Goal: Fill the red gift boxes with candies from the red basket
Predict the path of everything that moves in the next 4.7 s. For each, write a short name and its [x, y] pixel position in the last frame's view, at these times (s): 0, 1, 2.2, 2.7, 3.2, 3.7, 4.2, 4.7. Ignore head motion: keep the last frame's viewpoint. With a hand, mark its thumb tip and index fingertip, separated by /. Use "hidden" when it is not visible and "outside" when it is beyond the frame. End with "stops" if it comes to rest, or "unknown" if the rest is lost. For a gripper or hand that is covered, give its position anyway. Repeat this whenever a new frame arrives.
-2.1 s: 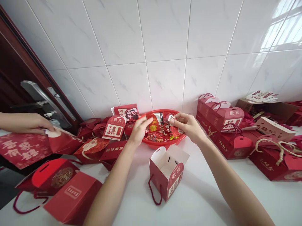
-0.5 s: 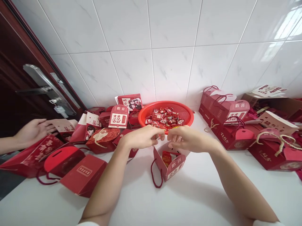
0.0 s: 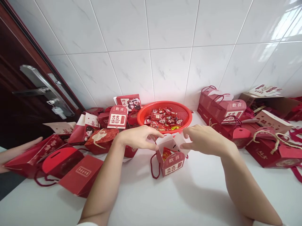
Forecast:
red double-happiness gift box with cord handles: [171, 157] [170, 159] [171, 158] [172, 157] [172, 156] [176, 150] [189, 140] [255, 148]
left hand: [159, 148]/[166, 140] [169, 145]/[162, 147] [169, 156]/[170, 147] [162, 151]/[168, 147] [167, 136]/[167, 130] [178, 130]/[179, 117] [180, 134]/[180, 117] [168, 125]/[168, 117]
right hand: [182, 146]/[187, 142] [169, 157]/[179, 150] [175, 145]/[180, 141] [173, 152]/[179, 146] [173, 150]/[178, 147] [171, 135]/[180, 135] [190, 114]/[197, 118] [268, 123]/[273, 132]

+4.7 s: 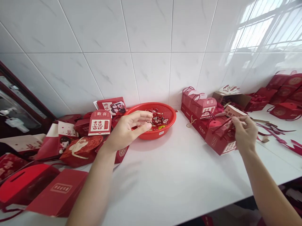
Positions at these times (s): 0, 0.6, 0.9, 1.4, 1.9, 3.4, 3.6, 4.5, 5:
dark red gift box with gold lettering: [119, 153] [119, 153] [119, 153] [111, 155] [151, 157] [151, 160] [151, 157] [158, 152] [157, 152]
left hand: [153, 124]/[153, 117] [115, 111]/[113, 106] [100, 108]/[100, 104] [116, 114]/[117, 111] [155, 154]/[151, 144] [142, 157]/[151, 143] [137, 163]/[147, 145] [144, 152]/[141, 144] [148, 134]/[147, 130]
right hand: [230, 115]/[234, 122] [220, 122]/[226, 124] [172, 128]/[172, 124] [113, 160]/[114, 140] [158, 145]/[160, 146] [158, 164]/[150, 159] [159, 165]/[159, 140] [166, 151]/[168, 140] [159, 113]/[158, 114]

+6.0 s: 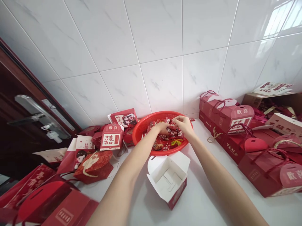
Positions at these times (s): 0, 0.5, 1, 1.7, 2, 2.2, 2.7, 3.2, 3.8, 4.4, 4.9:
dark red gift box with gold lettering: [169, 180] [169, 180] [169, 180] [169, 180] [169, 180] [169, 180] [169, 185] [170, 183] [170, 184] [170, 183] [171, 192]
handful of candies with gold and silver packet: [172, 125] [171, 121] [176, 120] [177, 116] [172, 124] [169, 133] [163, 154] [163, 152] [164, 196] stops
left hand: [172, 129]/[171, 128] [170, 120]/[172, 115] [165, 133]/[171, 129] [165, 120]/[162, 116] [160, 134]/[156, 126] [158, 153]/[156, 151] [147, 191]/[155, 171] [148, 196]/[155, 169] [147, 197]/[155, 169] [148, 203]/[156, 171] [162, 200]/[162, 177]
right hand: [173, 121]/[173, 122] [167, 122]/[167, 120] [169, 121]/[173, 120] [170, 114]/[172, 116] [162, 126]/[165, 120] [163, 140]/[165, 129] [158, 167]/[164, 158] [159, 158]/[168, 152] [167, 167]/[164, 161] [180, 165]/[187, 158] [171, 188]/[178, 188]

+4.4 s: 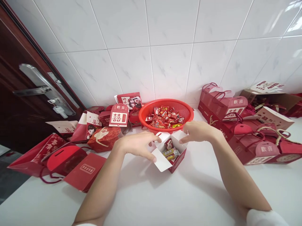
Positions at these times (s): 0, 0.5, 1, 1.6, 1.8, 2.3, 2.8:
dark red gift box with gold lettering: [171, 153] [172, 158] [172, 158] [175, 158] [177, 157] [178, 156] [211, 130]
left hand: [156, 161]/[160, 143] [167, 158]/[166, 146] [170, 151]/[169, 137] [175, 146]/[172, 139] [179, 155]/[173, 147] [180, 164]/[178, 150] [170, 142]/[170, 132]
right hand: [181, 139]/[187, 135] [174, 152]/[179, 153] [182, 156]/[184, 148] [177, 155]/[183, 145] [177, 156]/[183, 144] [169, 156]/[176, 146] [209, 124]/[213, 120]

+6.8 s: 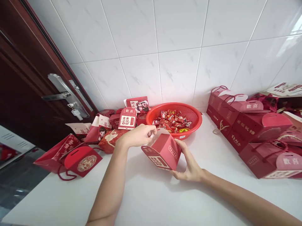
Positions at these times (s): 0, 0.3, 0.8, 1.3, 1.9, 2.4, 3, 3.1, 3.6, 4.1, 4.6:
pinkish-red gift box with label print: [163, 151] [161, 154] [169, 161] [171, 160] [170, 157] stops
left hand: [151, 139]/[155, 138] [149, 136]/[157, 135] [159, 141]/[164, 141] [157, 162]/[161, 145] [155, 156]/[160, 142] [165, 124]/[164, 122] [165, 120]/[165, 118] [165, 118]/[165, 117] [168, 129]/[173, 125] [179, 115]/[175, 115] [182, 110]/[182, 111]
right hand: [171, 170]/[174, 140] [171, 167]/[172, 140] [169, 158]/[170, 154] [181, 174]/[179, 147] [181, 174]/[182, 143] [185, 116]/[185, 117] [180, 114]/[179, 114] [180, 114]/[179, 115] [180, 114]/[179, 114] [178, 111]/[180, 111] [179, 109]/[183, 109]

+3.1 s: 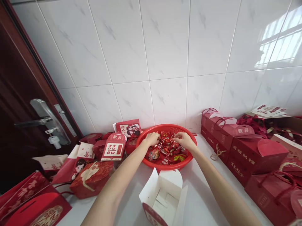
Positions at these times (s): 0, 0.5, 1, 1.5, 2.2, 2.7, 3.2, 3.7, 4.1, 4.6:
handful of red wrapped candies: hidden [175, 139] [172, 136] [176, 136] [177, 135] [178, 135] [180, 134] [181, 136] stops
left hand: [159, 142]/[159, 141] [163, 156]/[169, 150] [174, 140]/[169, 140] [176, 135]/[176, 135] [175, 136]/[172, 137] [178, 151]/[174, 147] [170, 154]/[176, 149] [168, 142]/[170, 136] [164, 164]/[168, 159] [169, 137]/[169, 138]
right hand: [174, 139]/[174, 139] [174, 138]/[173, 138] [172, 135]/[174, 135] [173, 134]/[177, 133] [175, 130]/[177, 132] [178, 130]/[180, 130] [180, 128]/[182, 130] stops

